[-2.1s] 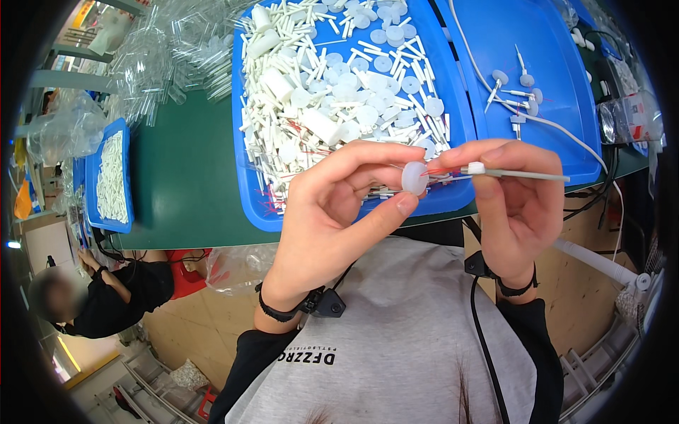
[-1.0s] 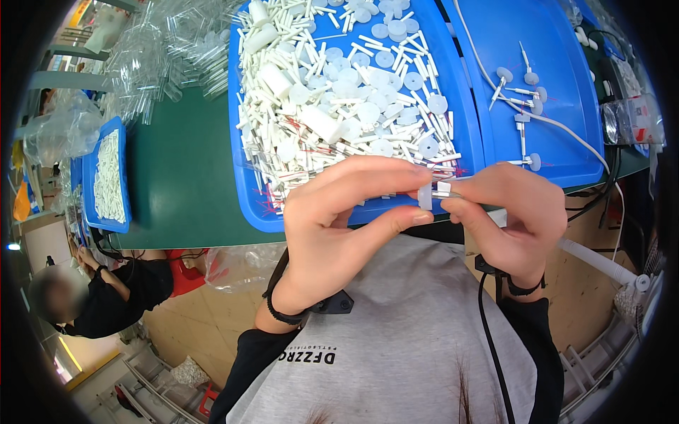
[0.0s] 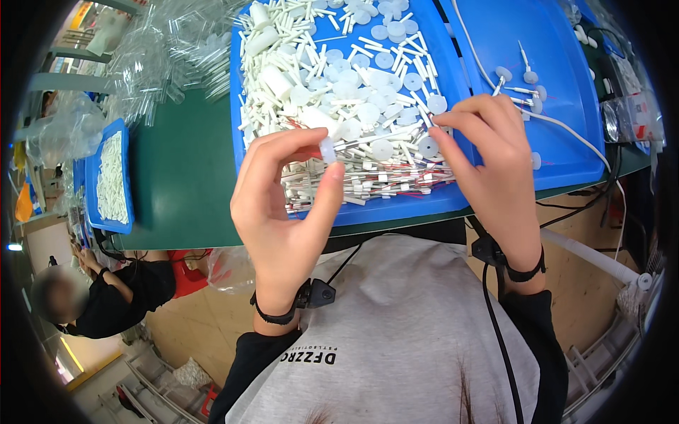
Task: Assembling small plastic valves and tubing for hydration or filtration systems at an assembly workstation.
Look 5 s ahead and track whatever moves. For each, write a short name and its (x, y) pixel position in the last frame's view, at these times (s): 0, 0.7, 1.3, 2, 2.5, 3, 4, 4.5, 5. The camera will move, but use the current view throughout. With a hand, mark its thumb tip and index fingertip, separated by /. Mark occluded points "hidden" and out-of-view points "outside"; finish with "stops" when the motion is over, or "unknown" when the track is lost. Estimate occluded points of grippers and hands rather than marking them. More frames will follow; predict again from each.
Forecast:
translucent plastic disc: (328, 151) (313, 164) (311, 162) (314, 166) (343, 176) (414, 152) (526, 119) stops
thin rod with white collar and red wire: (359, 141) (349, 159) (348, 158) (351, 161) (372, 172) (406, 199) (537, 118) stops
short white tube: (433, 123) (416, 153) (412, 155) (413, 156) (401, 172) (413, 199) hidden hidden hidden
left hand: (339, 168)/(324, 135) (319, 180)/(305, 142) (317, 179)/(303, 141) (320, 182)/(306, 143) (346, 194)/(340, 155) (375, 224)/(370, 212) (342, 196)/(333, 158) (339, 194)/(343, 172) (333, 185)/(339, 167)
right hand: (447, 131)/(452, 119) (431, 163)/(439, 150) (431, 164)/(437, 151) (432, 166)/(439, 152) (424, 181)/(428, 166) (416, 207)/(423, 189) (533, 127)/(545, 105) (429, 178)/(423, 166) (442, 168)/(433, 148)

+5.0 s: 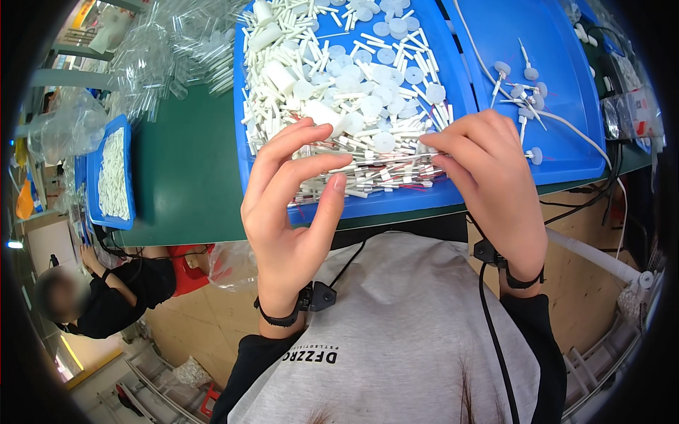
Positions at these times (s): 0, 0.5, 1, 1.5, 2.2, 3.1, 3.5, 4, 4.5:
thin rod with white collar and red wire: (408, 157) (435, 140) (434, 141) (431, 150) (507, 131) (525, 133) (510, 137) (488, 136) (468, 154)
short white tube: hidden hidden hidden hidden hidden (424, 155) (427, 163) (421, 168) hidden
left hand: (336, 177)/(342, 158) (374, 158)/(383, 136) (371, 155)/(375, 145) (370, 161)/(375, 153) (392, 147)/(415, 128) (410, 154)/(424, 139) (403, 153)/(414, 146) (396, 157)/(414, 147) (389, 153)/(404, 141)
right hand: (444, 162)/(435, 142) (486, 150)/(479, 133) (488, 151)/(480, 135) (483, 158)/(476, 141) (509, 148)/(507, 123) (507, 145)/(516, 127) (490, 148)/(499, 125) (469, 146)/(471, 127) (441, 162)/(443, 138)

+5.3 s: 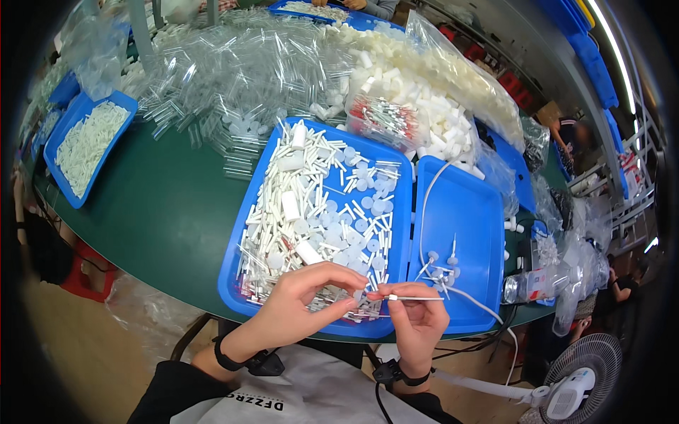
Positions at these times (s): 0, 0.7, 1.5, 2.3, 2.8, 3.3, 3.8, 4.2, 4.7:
thin rod with white collar and red wire: (406, 298) (379, 314) (370, 330) (414, 304) (409, 304) (424, 307) (398, 309) stops
translucent plastic disc: (360, 296) (359, 307) (363, 330) (426, 302) (425, 298) (447, 305) (411, 307) stops
left hand: (351, 306)/(360, 286) (343, 316)/(355, 297) (347, 340)/(360, 330) (348, 289)/(353, 282) (351, 285)/(355, 279) (379, 310)/(383, 303) (377, 309)/(383, 302) stops
right hand: (386, 302)/(393, 290) (363, 317)/(372, 308) (363, 332)/(353, 347) (410, 310)/(411, 296) (408, 306)/(408, 293) (420, 309)/(424, 303) (389, 314)/(398, 292) (389, 318)/(404, 290) (386, 322)/(408, 297)

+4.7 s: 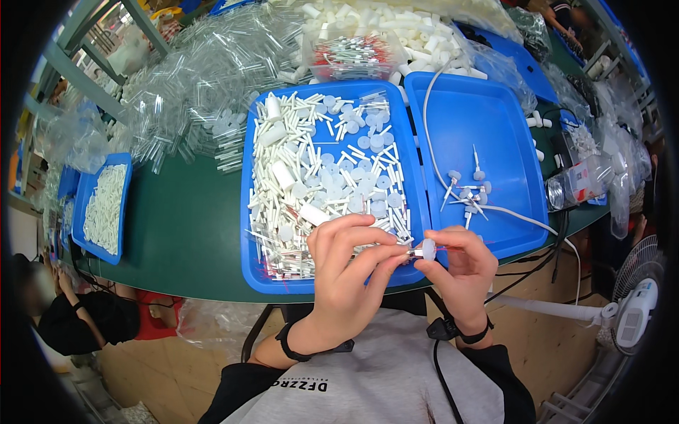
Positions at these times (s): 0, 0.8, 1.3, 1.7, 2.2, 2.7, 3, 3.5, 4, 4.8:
thin rod with white collar and red wire: (414, 253) (473, 204) (473, 204) (473, 204) (473, 204) (473, 204) (473, 204) (473, 204) (473, 204) hidden
translucent plastic disc: (429, 250) (479, 196) stops
thin rod with white collar and red wire: hidden hidden (362, 226) (341, 222) (330, 248) (341, 241) (375, 257) (383, 262) (387, 266) (465, 232)
short white tube: hidden hidden hidden hidden (381, 242) (377, 255) (390, 262) (397, 265) (429, 253) (471, 236)
left hand: (394, 258)/(399, 250) (365, 242)/(362, 225) (359, 237)/(352, 230) (337, 249)/(329, 238) (320, 249)/(323, 236) (331, 245)/(332, 232) (366, 263)/(364, 250) (377, 269)/(374, 256) (374, 272)/(375, 255) (377, 219)/(372, 204)
right hand: (413, 266)/(427, 233) (469, 216)/(484, 190) (436, 233)/(441, 219) (409, 248)/(399, 236) (395, 247)/(393, 237) (387, 267)/(383, 249) (386, 266)/(388, 252) (389, 268)/(398, 258) (391, 276)/(402, 262) (456, 238)/(460, 226)

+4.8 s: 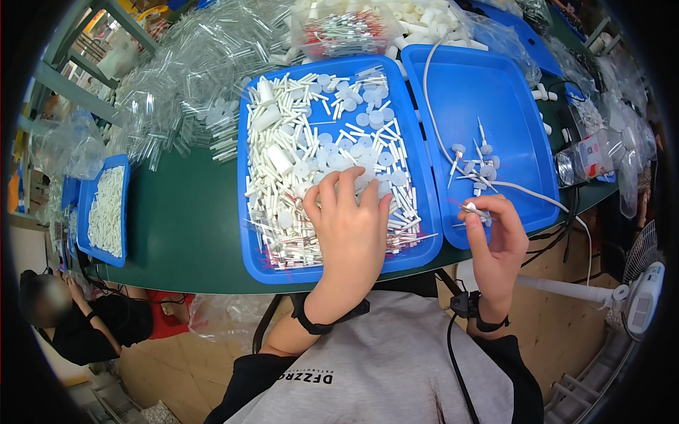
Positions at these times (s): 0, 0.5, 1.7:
thin rod with white collar and red wire: (475, 210) (468, 212) (426, 235)
left hand: (381, 200)/(376, 184) (377, 212)/(371, 202) (376, 239)/(378, 207)
right hand: (466, 217)/(470, 204) (460, 217)/(462, 203) (434, 236)/(429, 222)

